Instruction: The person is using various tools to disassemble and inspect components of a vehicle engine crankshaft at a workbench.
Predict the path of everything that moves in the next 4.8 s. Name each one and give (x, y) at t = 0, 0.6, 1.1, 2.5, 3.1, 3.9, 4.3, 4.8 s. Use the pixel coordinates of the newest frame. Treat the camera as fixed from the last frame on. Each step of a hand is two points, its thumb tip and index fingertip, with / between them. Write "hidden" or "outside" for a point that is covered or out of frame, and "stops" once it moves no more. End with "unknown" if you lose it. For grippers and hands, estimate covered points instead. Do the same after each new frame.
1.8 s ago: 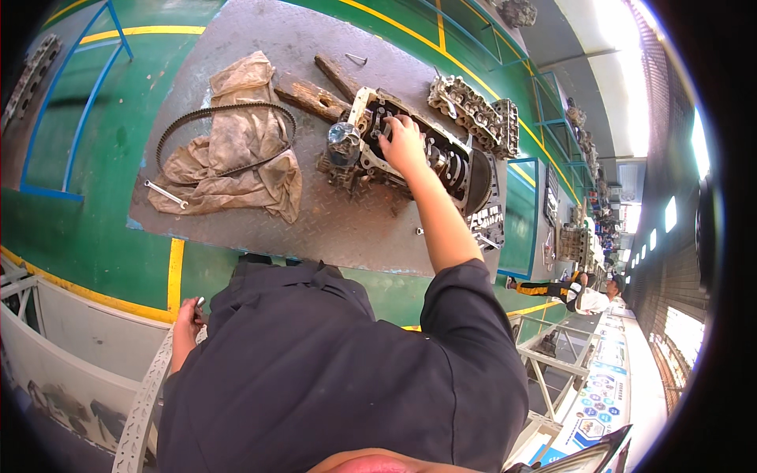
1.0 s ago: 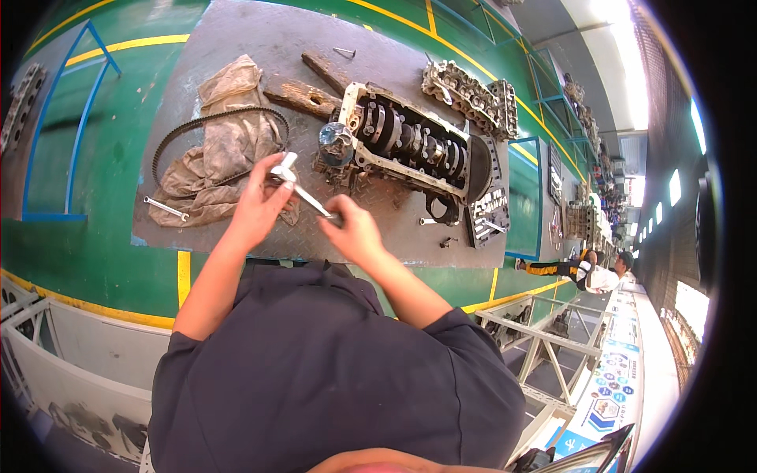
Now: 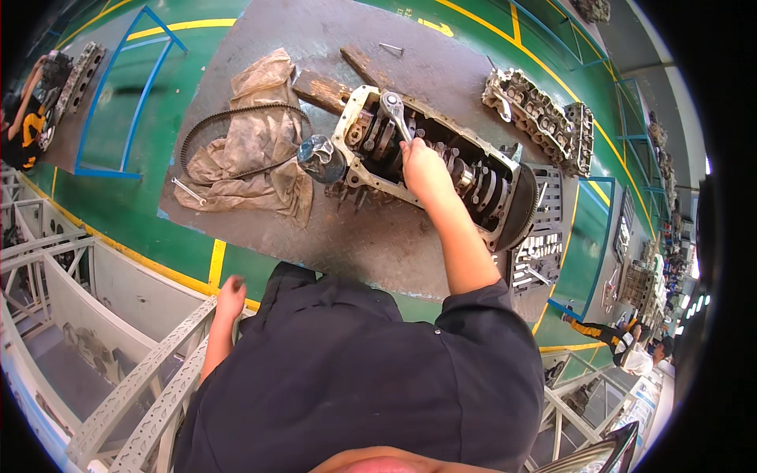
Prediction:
ratchet wrench with dark grip: (402, 128) (393, 130) (370, 143) (383, 156) (379, 159) (411, 150) (400, 153) (411, 129)
left hand: (244, 284)/(242, 276) (411, 92)/(402, 88) (398, 95)/(398, 95) (392, 100)/(393, 95) (399, 95)/(395, 91) (388, 115)/(392, 112) (388, 116)/(391, 115) (388, 115)/(395, 103)
right hand: (405, 140)/(414, 150) (393, 143)/(400, 149) (357, 166)/(364, 166) (373, 197)/(392, 183) (366, 197)/(393, 171) (423, 188)/(437, 173) (406, 191)/(422, 180) (405, 128)/(423, 109)

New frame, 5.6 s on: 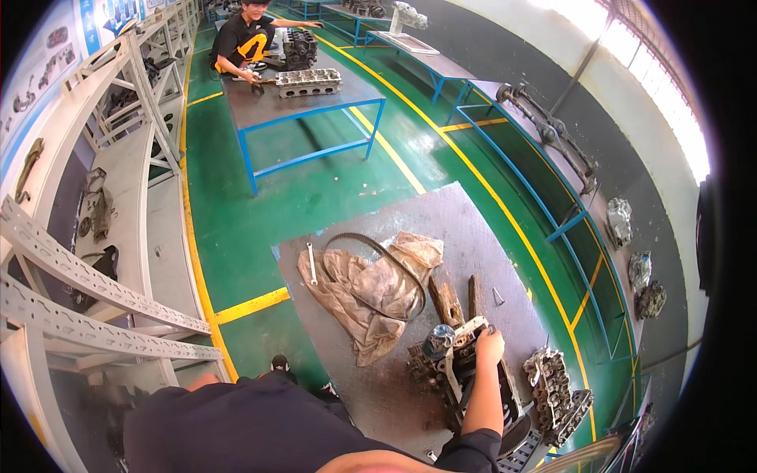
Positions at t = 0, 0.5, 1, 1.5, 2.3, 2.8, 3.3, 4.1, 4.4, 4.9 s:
left hand: (227, 384)/(226, 380) (218, 336)/(219, 338) (309, 308)/(307, 310) (336, 312)/(333, 313) (232, 327)/(235, 329) (217, 340)/(220, 341) (222, 344)/(225, 345) (228, 352)/(229, 355) (232, 350)/(233, 351) (222, 357)/(224, 356)
right hand: (489, 325)/(491, 333) (488, 328)/(491, 329) (476, 331)/(480, 332) (473, 333)/(482, 334) (479, 342)/(489, 345) (481, 343)/(494, 340) (485, 339)/(500, 329) (487, 338)/(501, 341) (486, 336)/(497, 339) (480, 336)/(491, 343)

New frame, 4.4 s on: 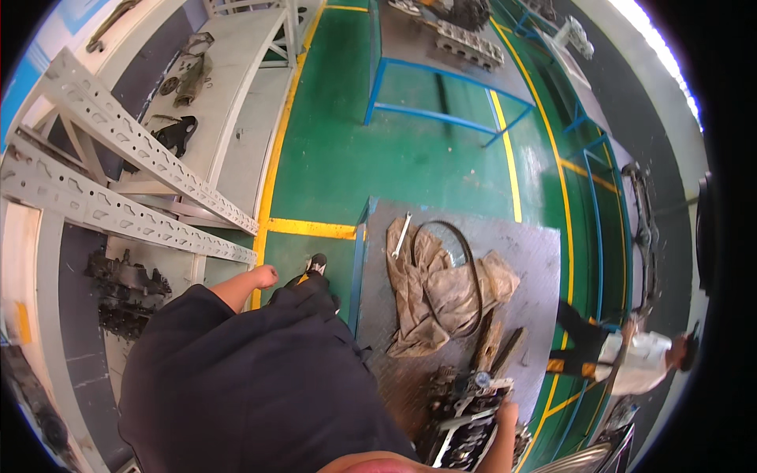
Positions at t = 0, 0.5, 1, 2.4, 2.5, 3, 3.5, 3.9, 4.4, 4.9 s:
ratchet wrench with dark grip: (471, 417) (468, 414) (471, 407) (470, 427) (470, 429) (463, 426) (457, 426) (453, 426) (469, 419) (502, 405)
left hand: (276, 276)/(277, 276) (260, 273)/(262, 273) (263, 275)/(266, 276) (268, 291)/(267, 292) (274, 287)/(271, 289) (280, 273)/(279, 274) (282, 270)/(282, 271) (275, 270)/(275, 271) (269, 260)/(273, 261) (266, 268)/(269, 269)
right hand: (501, 393)/(506, 400) (499, 392)/(500, 402) (503, 391)/(503, 404) (502, 398)/(514, 399) (503, 401)/(515, 408) (503, 396)/(506, 404) (497, 396)/(507, 404) (491, 397)/(508, 406) (497, 400)/(508, 405) (499, 411)/(513, 398)

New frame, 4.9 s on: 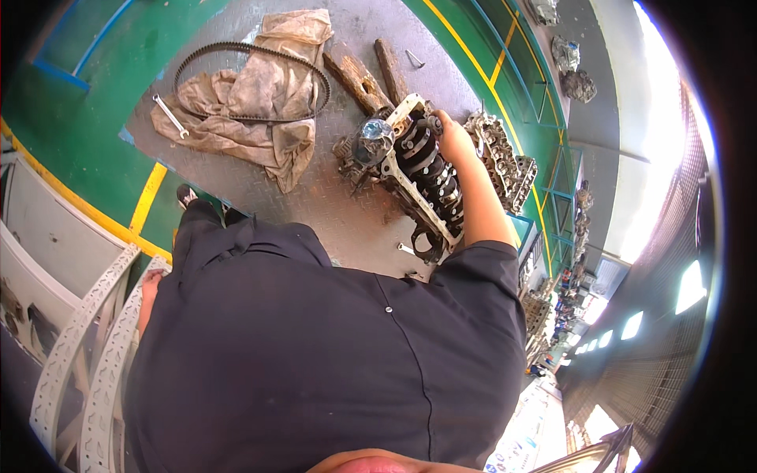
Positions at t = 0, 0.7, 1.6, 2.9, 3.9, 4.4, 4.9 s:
ratchet wrench with dark grip: (435, 125) (432, 125) (427, 122) (430, 123) (434, 123) (432, 160) (434, 163)
right hand: (438, 134)/(438, 110) (432, 129)/(438, 114) (424, 122)/(430, 114) (420, 123)/(428, 117) (422, 117)/(431, 111) (427, 111)/(430, 118) (429, 113)/(445, 118)

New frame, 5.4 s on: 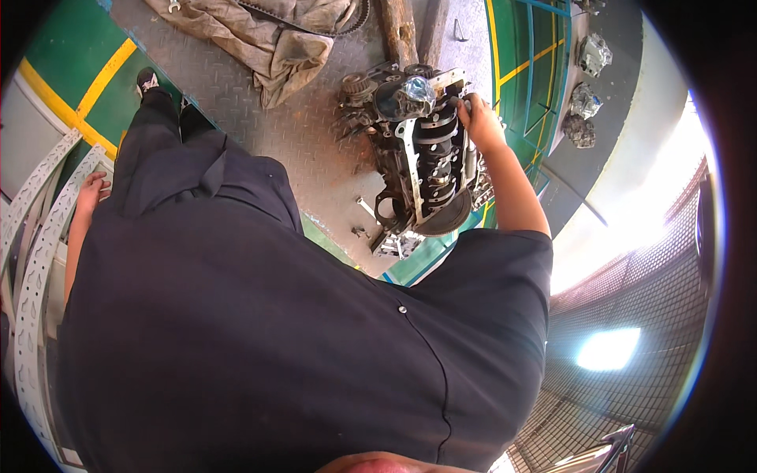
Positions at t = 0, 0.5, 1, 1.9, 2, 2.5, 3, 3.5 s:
ratchet wrench with dark grip: (466, 106) (452, 147) (437, 127) (456, 152) (450, 149) (444, 148) (438, 141) (436, 130)
left hand: (99, 175)/(104, 169) (102, 170)/(107, 164) (100, 174)/(105, 169) (108, 142)/(114, 132) (111, 129)/(118, 118) (98, 184)/(102, 179) (93, 150)/(98, 147) (91, 132)/(95, 126)
right hand: (458, 99)/(469, 100) (463, 91)/(467, 102) (465, 82)/(459, 100) (461, 91)/(474, 79) (456, 96)/(468, 87) (460, 89)/(476, 83) (410, 154)/(430, 164) (416, 140)/(415, 155)

